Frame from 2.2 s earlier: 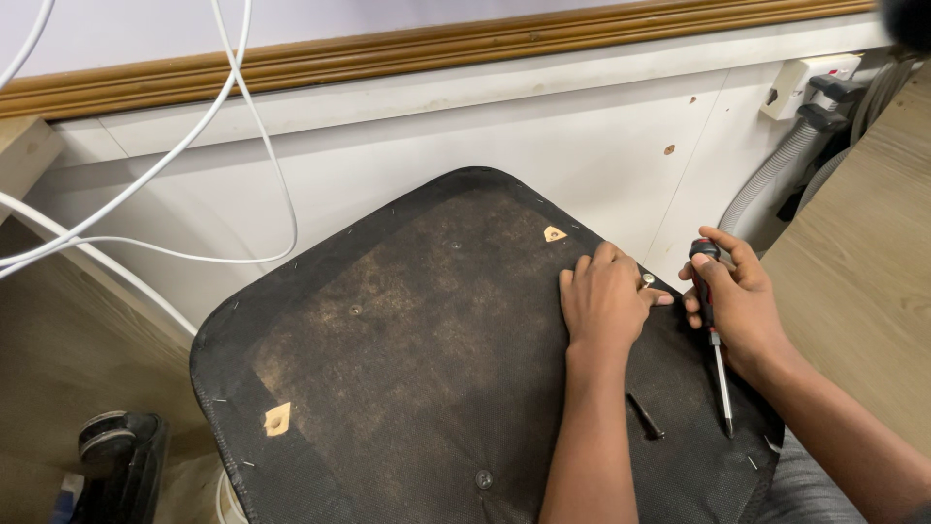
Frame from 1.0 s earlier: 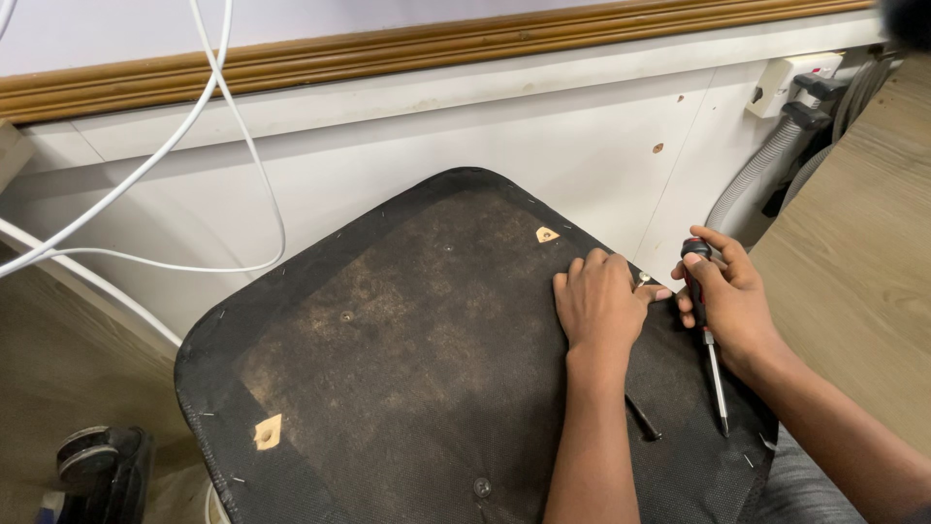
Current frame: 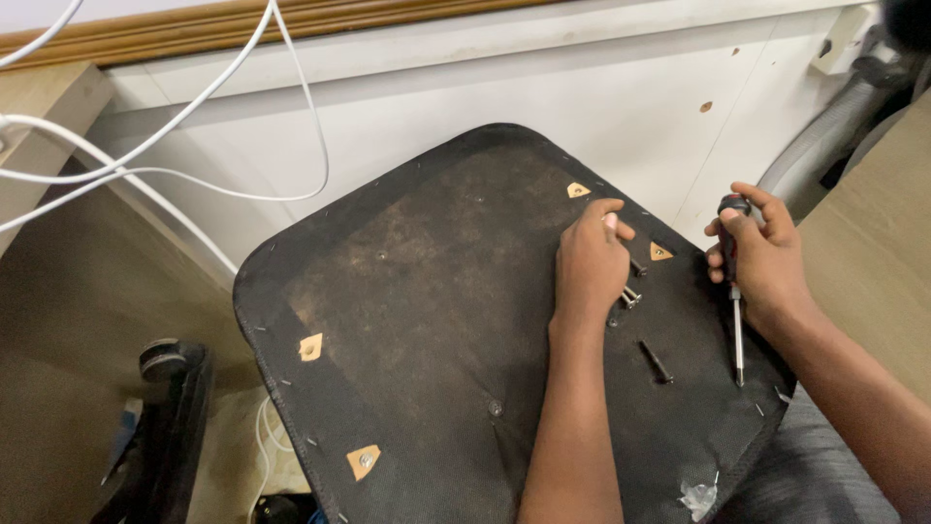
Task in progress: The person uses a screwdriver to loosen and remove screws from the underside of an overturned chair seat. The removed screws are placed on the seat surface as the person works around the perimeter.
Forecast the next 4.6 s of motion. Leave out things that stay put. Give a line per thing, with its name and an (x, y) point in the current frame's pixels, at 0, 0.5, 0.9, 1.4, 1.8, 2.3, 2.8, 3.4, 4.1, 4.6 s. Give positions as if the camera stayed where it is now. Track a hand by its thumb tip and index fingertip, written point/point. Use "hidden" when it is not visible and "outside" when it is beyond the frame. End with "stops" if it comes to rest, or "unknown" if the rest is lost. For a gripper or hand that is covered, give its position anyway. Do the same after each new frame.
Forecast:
red and black screwdriver: (735, 281) (728, 282) (721, 279) (737, 264) (815, 285) (845, 287) (913, 357) (788, 257) (879, 265) (866, 273)
black chair seat: (502, 349) (502, 349) (513, 351) (521, 354) (588, 340) (608, 336) (647, 335) (651, 357) (721, 351) (712, 353)
bunch of short screws: (630, 293) (635, 294) (640, 295) (660, 283) hidden hidden hidden hidden hidden hidden
left hand: (609, 232)/(617, 215) (662, 276)/(652, 275) (648, 233)/(627, 239) (720, 294)/(670, 273) (807, 353)/(749, 293) (758, 278)/(741, 280) (764, 300)/(754, 297) (808, 408)/(763, 319) (872, 399)/(843, 347) (764, 316)/(743, 310)
right hand: (727, 217)/(732, 190) (712, 217)/(719, 188) (668, 231)/(683, 208) (650, 232)/(663, 237) (726, 238)/(748, 242) (758, 238)/(783, 241) (819, 284)/(846, 293) (714, 218)/(715, 193) (776, 220)/(793, 198) (769, 226)/(779, 201)

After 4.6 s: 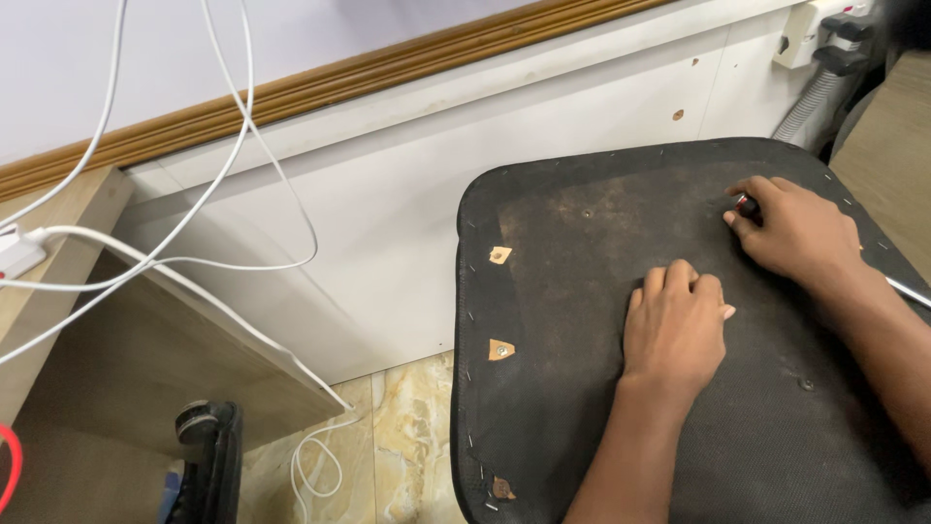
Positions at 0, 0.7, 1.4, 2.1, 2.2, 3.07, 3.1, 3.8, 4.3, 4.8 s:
red and black screwdriver: (829, 250) (891, 266) (816, 255) (833, 279) (828, 271) (707, 210) (705, 214) (621, 251) (618, 260) (601, 244)
black chair seat: (691, 349) (743, 347) (757, 340) (728, 333) (729, 330) (725, 344) stops
left hand: (730, 307)/(712, 303) (791, 301)/(776, 303) (750, 288)/(734, 290) (738, 285)/(728, 285) (739, 284)/(729, 281) (604, 242)/(603, 231) (585, 241)/(584, 228) (549, 299)/(544, 281) (548, 296)/(559, 279) (550, 291)/(554, 282)
right hand: (729, 219)/(735, 194) (790, 225)/(808, 200) (724, 224)/(729, 190) (723, 240)/(741, 214) (717, 219)/(738, 193) (683, 191)/(705, 175) (686, 188)/(709, 177) (648, 218)/(664, 202) (632, 233)/(654, 193) (601, 238)/(645, 185)

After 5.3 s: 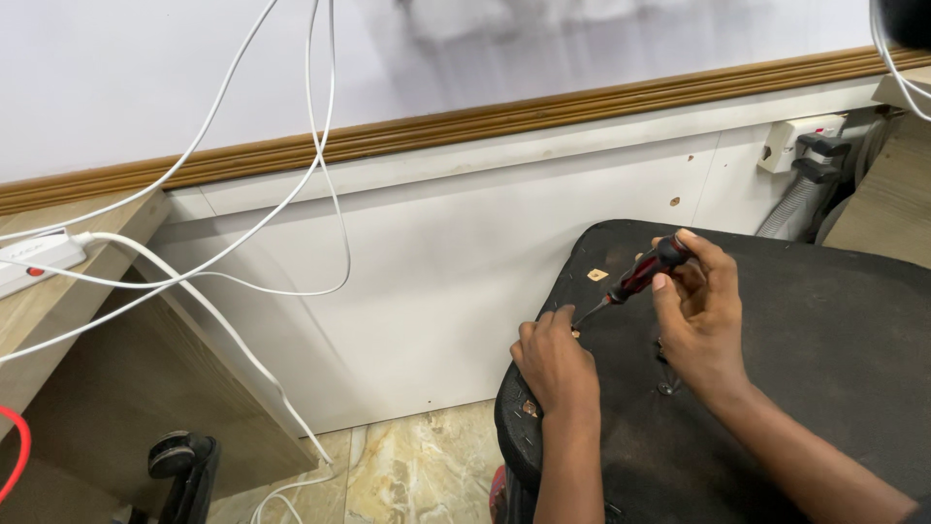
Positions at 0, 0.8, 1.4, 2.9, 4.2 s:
red and black screwdriver: (630, 282) (626, 283) (608, 288) (622, 264) (608, 249)
left hand: (571, 339)/(569, 310) (564, 336)/(550, 310) (573, 334)/(572, 327) (610, 312)/(587, 290) (572, 333)/(564, 327)
right hand: (651, 283)/(680, 236) (642, 276)/(676, 232) (620, 300)/(643, 249) (619, 267)/(652, 218) (619, 226)/(636, 180)

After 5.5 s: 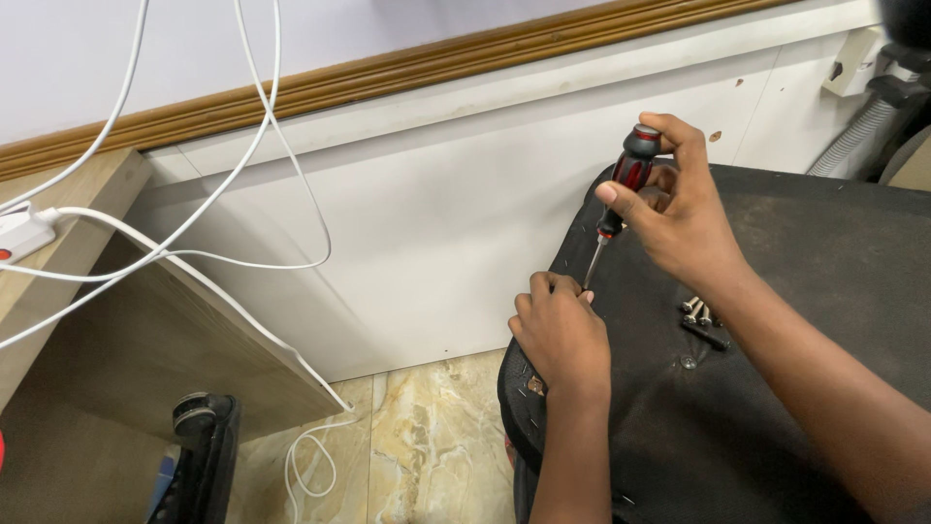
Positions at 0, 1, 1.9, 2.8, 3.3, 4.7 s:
right hand: (607, 188)/(645, 115) (630, 178)/(650, 121) (634, 187)/(655, 121) (619, 195)/(634, 118) (620, 203)/(638, 127) (638, 190)/(673, 122)

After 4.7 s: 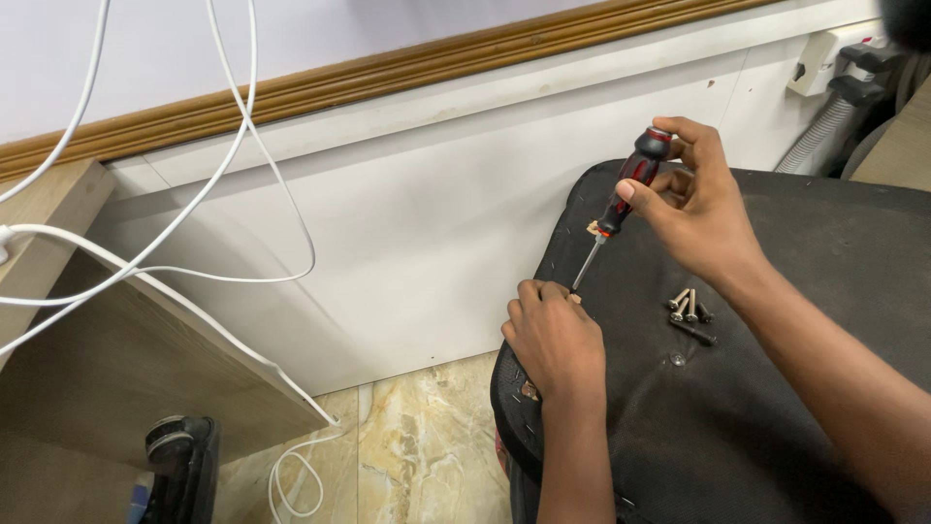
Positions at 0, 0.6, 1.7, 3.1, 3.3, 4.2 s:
right hand: (625, 191)/(658, 124) (618, 202)/(653, 131) (610, 205)/(641, 127) (622, 206)/(647, 126) (632, 216)/(655, 131) (639, 201)/(670, 119)

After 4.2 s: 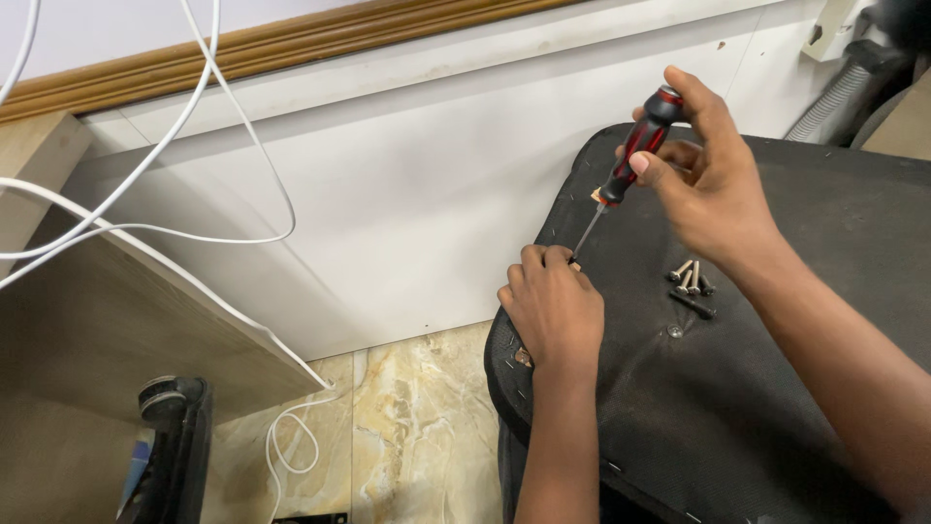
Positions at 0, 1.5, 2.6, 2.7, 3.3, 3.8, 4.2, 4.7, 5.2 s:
left hand: (570, 271)/(564, 258) (561, 244)/(553, 249) (546, 263)/(543, 244) (545, 264)/(545, 244) (549, 260)/(548, 246) (558, 267)/(553, 252) (561, 269)/(560, 265) stops
right hand: (636, 164)/(673, 74) (627, 158)/(645, 74) (642, 158)/(665, 81) (646, 154)/(676, 83) (642, 159)/(678, 86) (640, 161)/(680, 81) (637, 160)/(656, 74) (645, 155)/(667, 74) (636, 166)/(667, 71)

